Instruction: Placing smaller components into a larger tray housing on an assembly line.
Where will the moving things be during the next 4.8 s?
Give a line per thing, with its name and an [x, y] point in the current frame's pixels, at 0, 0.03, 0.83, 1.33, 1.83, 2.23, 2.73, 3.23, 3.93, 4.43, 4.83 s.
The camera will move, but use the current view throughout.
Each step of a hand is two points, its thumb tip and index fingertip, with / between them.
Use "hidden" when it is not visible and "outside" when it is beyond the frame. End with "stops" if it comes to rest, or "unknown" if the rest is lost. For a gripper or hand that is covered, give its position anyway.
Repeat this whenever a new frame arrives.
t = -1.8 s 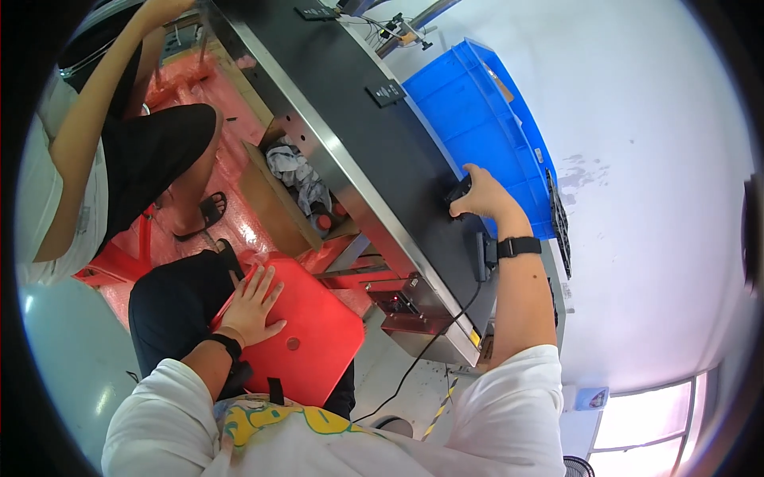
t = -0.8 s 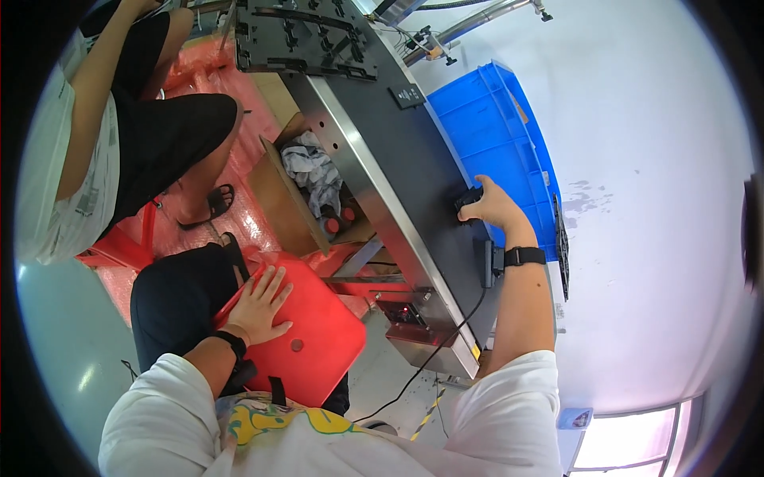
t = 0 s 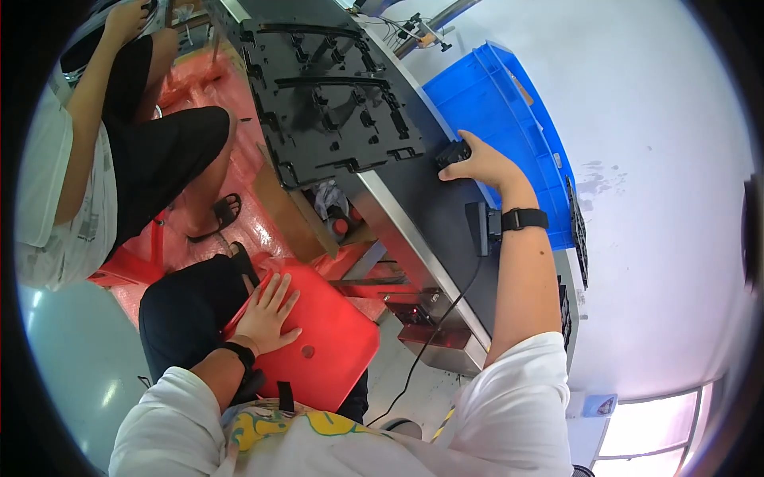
stack of black phone batteries: [452, 154] [454, 157] [550, 310] [537, 307] [524, 290] [520, 283] [539, 295] [419, 454] [415, 417] [412, 379] [437, 390]
black plastic battery tray: [331, 101] [331, 101] [331, 101] [331, 101] [404, 233] [379, 224] [343, 268] [374, 306] [381, 384] [382, 386] [376, 381]
right hand: [446, 173]/[461, 130] [448, 177]/[463, 134] [545, 315]/[561, 293] [532, 311]/[555, 296] [529, 282]/[536, 275] [526, 276]/[536, 272] [535, 294]/[556, 289] [407, 463]/[443, 425] [403, 427]/[428, 370] [400, 397]/[432, 332] [424, 405]/[453, 351]

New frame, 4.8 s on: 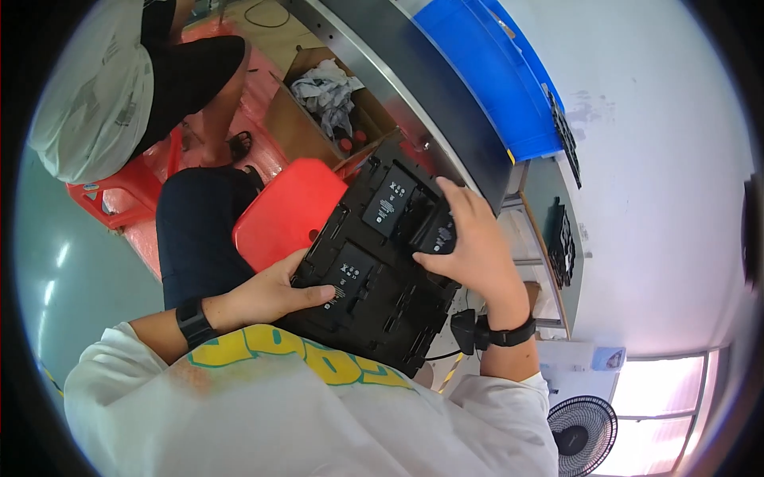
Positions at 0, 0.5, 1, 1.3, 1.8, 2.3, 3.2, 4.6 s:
stack of black phone batteries: [437, 229] [463, 244] [461, 250] [449, 244] [502, 240] [467, 291] hidden hidden
black plastic battery tray: [380, 256] [380, 261] [367, 262] [371, 256] [404, 243] [394, 224] [373, 234] [325, 151]
black battery tray with white label: [565, 137] [565, 137] [565, 137] [565, 137] [565, 137] [565, 137] [565, 137] [577, 155]
left hand: [336, 294]/[341, 262] [331, 290]/[340, 257] [319, 290]/[327, 258] [318, 293]/[327, 253] [347, 275]/[362, 243] [356, 257]/[365, 225] [361, 206]/[369, 198] [310, 101]/[330, 112]
right hand: [427, 253]/[447, 180] [446, 268]/[469, 203] [443, 271]/[468, 211] [438, 271]/[457, 211] [489, 270]/[520, 210] [449, 312]/[475, 240] [439, 302]/[447, 270] [569, 183]/[568, 176]

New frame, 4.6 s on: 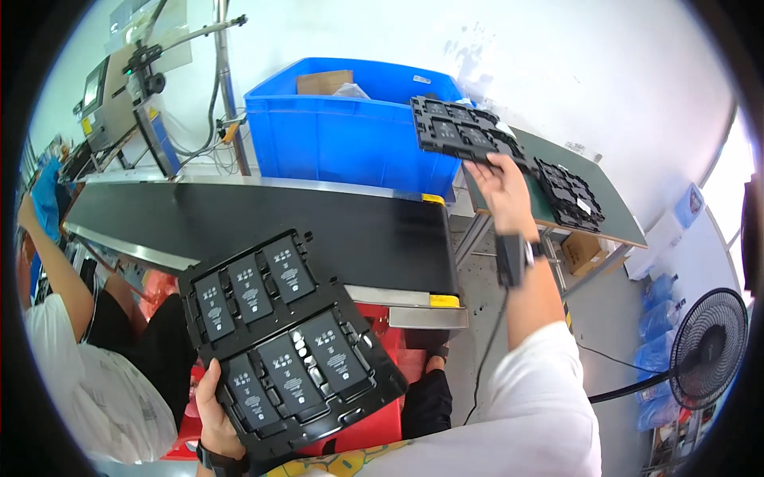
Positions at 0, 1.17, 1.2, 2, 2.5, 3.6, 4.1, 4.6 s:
black plastic battery tray: [284, 340] hidden hidden hidden hidden hidden [268, 421] [301, 400]
black battery tray with white label: [468, 131] [302, 396] [303, 394] [305, 396] [319, 390] [318, 391] [380, 403] [401, 420]
left hand: [213, 359]/[237, 343] [249, 419]/[271, 402] [252, 419]/[275, 403] [241, 419]/[265, 402] [246, 409]/[257, 389] [229, 390]/[253, 380] [223, 393]/[273, 391] [238, 396]/[302, 396]
right hand: [494, 160]/[488, 153] [407, 409]/[392, 393] [399, 414]/[382, 394] [396, 423]/[379, 403] [405, 406]/[401, 406] [406, 402]/[398, 372] [485, 411]/[469, 372] [470, 347]/[444, 319]

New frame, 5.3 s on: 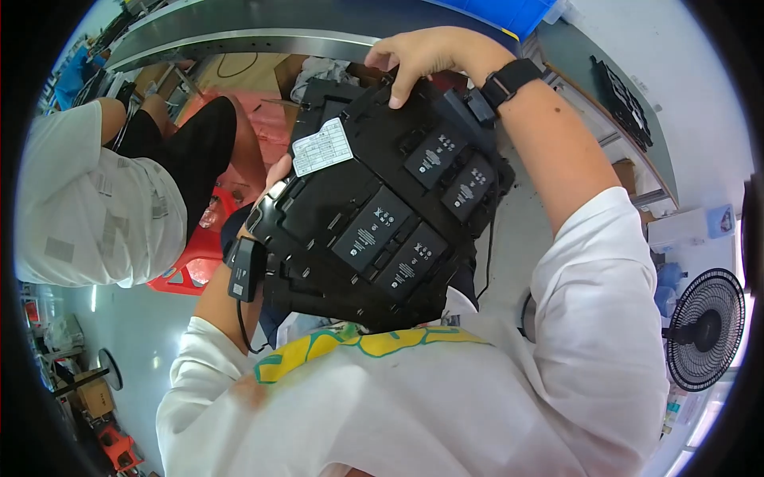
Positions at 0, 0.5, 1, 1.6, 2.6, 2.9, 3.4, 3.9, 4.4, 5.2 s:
black plastic battery tray: [320, 280] [281, 155] [307, 148] hidden hidden hidden hidden hidden hidden hidden
black battery tray with white label: [384, 200] [372, 183] [402, 179] [393, 194] [354, 184] [359, 193] [399, 132] [616, 132] [671, 122] [622, 97]
left hand: [274, 168]/[324, 168] [276, 208]/[302, 187] [321, 213]/[344, 183] [282, 192]/[327, 195] [271, 176]/[290, 166] [273, 185]/[290, 175] [305, 130]/[335, 124] [596, 110]/[600, 116] [428, 213]/[431, 184] [402, 221]/[405, 202]
right hand: [399, 103]/[378, 68] [454, 179]/[455, 168] [483, 167]/[477, 139] [455, 169]/[458, 144] [447, 190]/[433, 166] [449, 175]/[444, 174] [498, 215]/[469, 164] [639, 227]/[635, 195] [674, 156]/[675, 155] [634, 130]/[628, 147]

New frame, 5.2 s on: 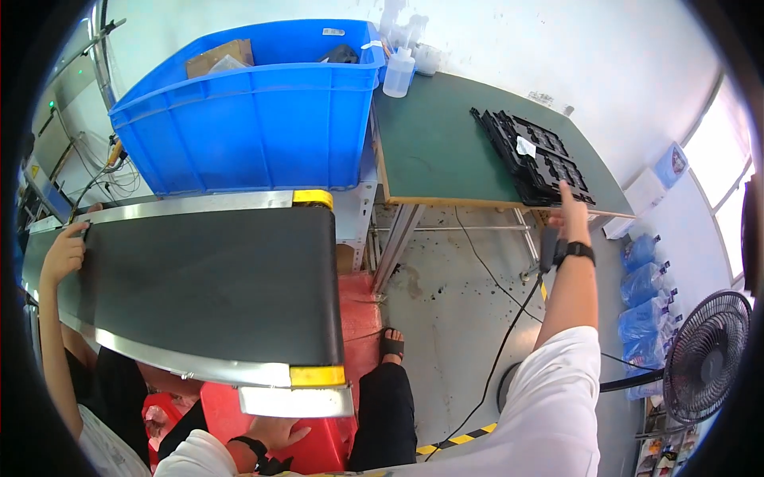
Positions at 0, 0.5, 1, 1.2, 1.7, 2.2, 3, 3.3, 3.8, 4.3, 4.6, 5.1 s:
stack of black phone batteries: hidden hidden hidden hidden [91, 241] [91, 241] [195, 211] [218, 213] [269, 217] [320, 245] [349, 257] [209, 164]
left hand: [308, 430]/[305, 407] [321, 419]/[319, 391] [256, 431]/[228, 407] [259, 430]/[231, 405] [240, 414]/[225, 402] [238, 416]/[230, 409] stops
right hand: [560, 180]/[557, 202] [376, 406]/[377, 393] [345, 442]/[330, 397] [357, 432]/[336, 394] [358, 434]/[340, 390] [189, 420]/[194, 397] [158, 275]/[161, 211] [189, 275]/[183, 204] [260, 277]/[246, 192] [340, 277]/[301, 198] [391, 275]/[329, 180] [179, 230]/[161, 145]

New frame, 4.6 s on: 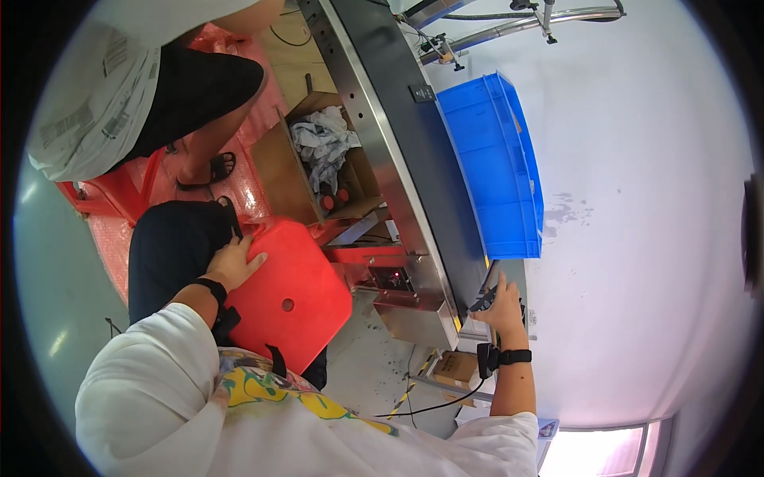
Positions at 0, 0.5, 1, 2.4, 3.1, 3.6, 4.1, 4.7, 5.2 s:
stack of black phone batteries: [483, 298] [489, 196] [463, 184] [462, 186] [489, 214] [465, 217] [473, 233] [437, 268] [438, 299]
left hand: [263, 256]/[249, 238] [261, 258]/[248, 238] [262, 261]/[249, 240] [263, 260]/[249, 239] [263, 259]/[249, 239] [265, 260]/[251, 238] [265, 259]/[248, 233] outside [401, 7]/[401, 5]
right hand: [475, 315]/[504, 272] [472, 206]/[510, 179] [452, 193]/[471, 173] [453, 193]/[467, 167] [474, 211]/[493, 202] [451, 215]/[471, 199] [460, 245]/[488, 212] [424, 293]/[453, 231] [426, 325]/[456, 267]

